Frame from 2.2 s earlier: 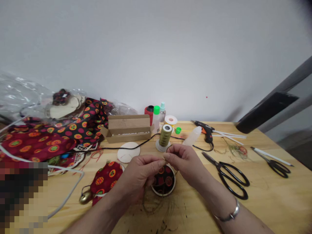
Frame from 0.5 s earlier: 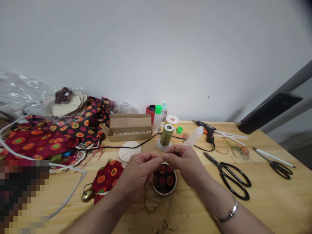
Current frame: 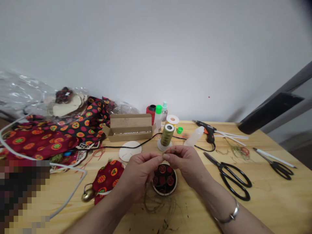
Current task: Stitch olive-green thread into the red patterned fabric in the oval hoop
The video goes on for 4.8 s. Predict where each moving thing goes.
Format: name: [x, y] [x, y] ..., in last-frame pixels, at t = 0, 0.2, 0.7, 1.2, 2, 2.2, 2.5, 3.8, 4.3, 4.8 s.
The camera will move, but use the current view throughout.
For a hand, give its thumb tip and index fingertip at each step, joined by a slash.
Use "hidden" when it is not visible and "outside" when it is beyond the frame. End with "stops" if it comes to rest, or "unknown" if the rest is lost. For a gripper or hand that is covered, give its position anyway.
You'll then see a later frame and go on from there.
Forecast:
olive-green thread strand: [163, 160] [164, 160] [164, 157] [166, 157] [164, 161] [166, 160] [169, 161] [163, 157] [164, 157] [167, 158]
left hand: [163, 157]/[165, 159] [164, 157]/[166, 159] [163, 155]/[166, 154] [166, 162]/[170, 165] [154, 159]/[159, 148] [164, 160]/[166, 144] [171, 167]/[171, 150] [154, 145]/[160, 149] [157, 148]/[161, 152] [164, 159]/[168, 149]
right hand: [163, 156]/[164, 157] [163, 155]/[165, 157] [167, 150]/[167, 154] [172, 148]/[171, 153] [168, 148]/[169, 153] [167, 150]/[168, 154] [167, 152]/[167, 156] [176, 140]/[179, 145] [177, 141]/[179, 145] [168, 150]/[168, 154]

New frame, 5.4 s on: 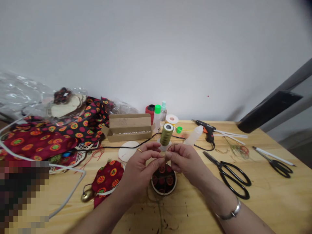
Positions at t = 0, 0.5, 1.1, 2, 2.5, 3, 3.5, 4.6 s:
left hand: [163, 158]/[166, 161] [163, 158]/[167, 164] [166, 160]/[168, 167] [166, 162]/[168, 169] [166, 161]/[169, 167] [164, 160]/[167, 163] stops
right hand: [164, 152]/[168, 157] [162, 153]/[166, 158] [162, 156]/[166, 160] [163, 158]/[167, 161] [162, 158]/[166, 161] [161, 155]/[164, 158] [162, 156]/[166, 160] [163, 153]/[163, 157]

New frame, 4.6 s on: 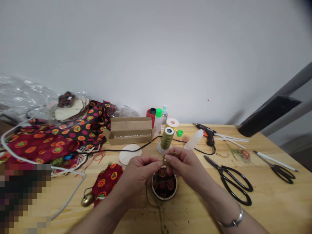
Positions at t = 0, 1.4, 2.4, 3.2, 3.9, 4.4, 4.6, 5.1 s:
left hand: [165, 162]/[167, 167] [164, 160]/[166, 165] [163, 160]/[163, 162] [162, 158]/[163, 161] [161, 160]/[160, 165] [165, 165]/[165, 170] [164, 164]/[160, 170] [160, 159]/[155, 166]
right hand: [164, 157]/[164, 161] [164, 158]/[165, 158] [164, 158]/[164, 159] [166, 155]/[165, 157] [170, 151]/[169, 155] [170, 150]/[170, 154] [170, 150]/[172, 157] [169, 156]/[166, 152]

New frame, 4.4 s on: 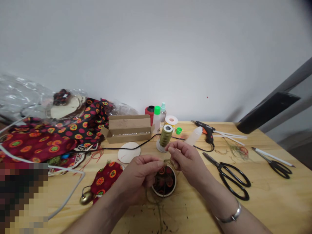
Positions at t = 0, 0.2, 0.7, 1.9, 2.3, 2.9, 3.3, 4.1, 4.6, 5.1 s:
olive-green thread strand: [166, 160] [166, 158] [163, 157] [160, 155] [161, 155] [160, 157] [163, 155] [160, 157] [162, 158] [165, 160]
left hand: [163, 162]/[163, 167] [162, 161]/[159, 167] [159, 157]/[153, 164] [157, 153]/[154, 158] [157, 153]/[156, 157] [157, 152]/[161, 154] [156, 154]/[161, 156] [159, 157]/[160, 161] [163, 160]/[165, 162] [166, 161]/[169, 161]
right hand: [168, 147]/[169, 151] [169, 148]/[170, 155] [167, 153]/[164, 149] [165, 158]/[163, 166] [167, 156]/[167, 166] [165, 162]/[167, 175] [174, 156]/[170, 160] [163, 156]/[155, 153] [164, 155]/[162, 161] [167, 155]/[167, 163]

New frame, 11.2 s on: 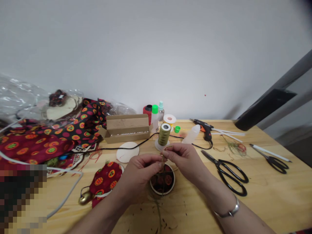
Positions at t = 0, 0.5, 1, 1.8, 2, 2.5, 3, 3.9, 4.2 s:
left hand: [165, 163]/[168, 161] [163, 161]/[167, 157] [164, 158]/[168, 156] [164, 160]/[170, 162] [164, 161]/[168, 157] [164, 161]/[167, 158] [162, 159]/[164, 161] [157, 160]/[161, 160] [164, 160]/[169, 159]

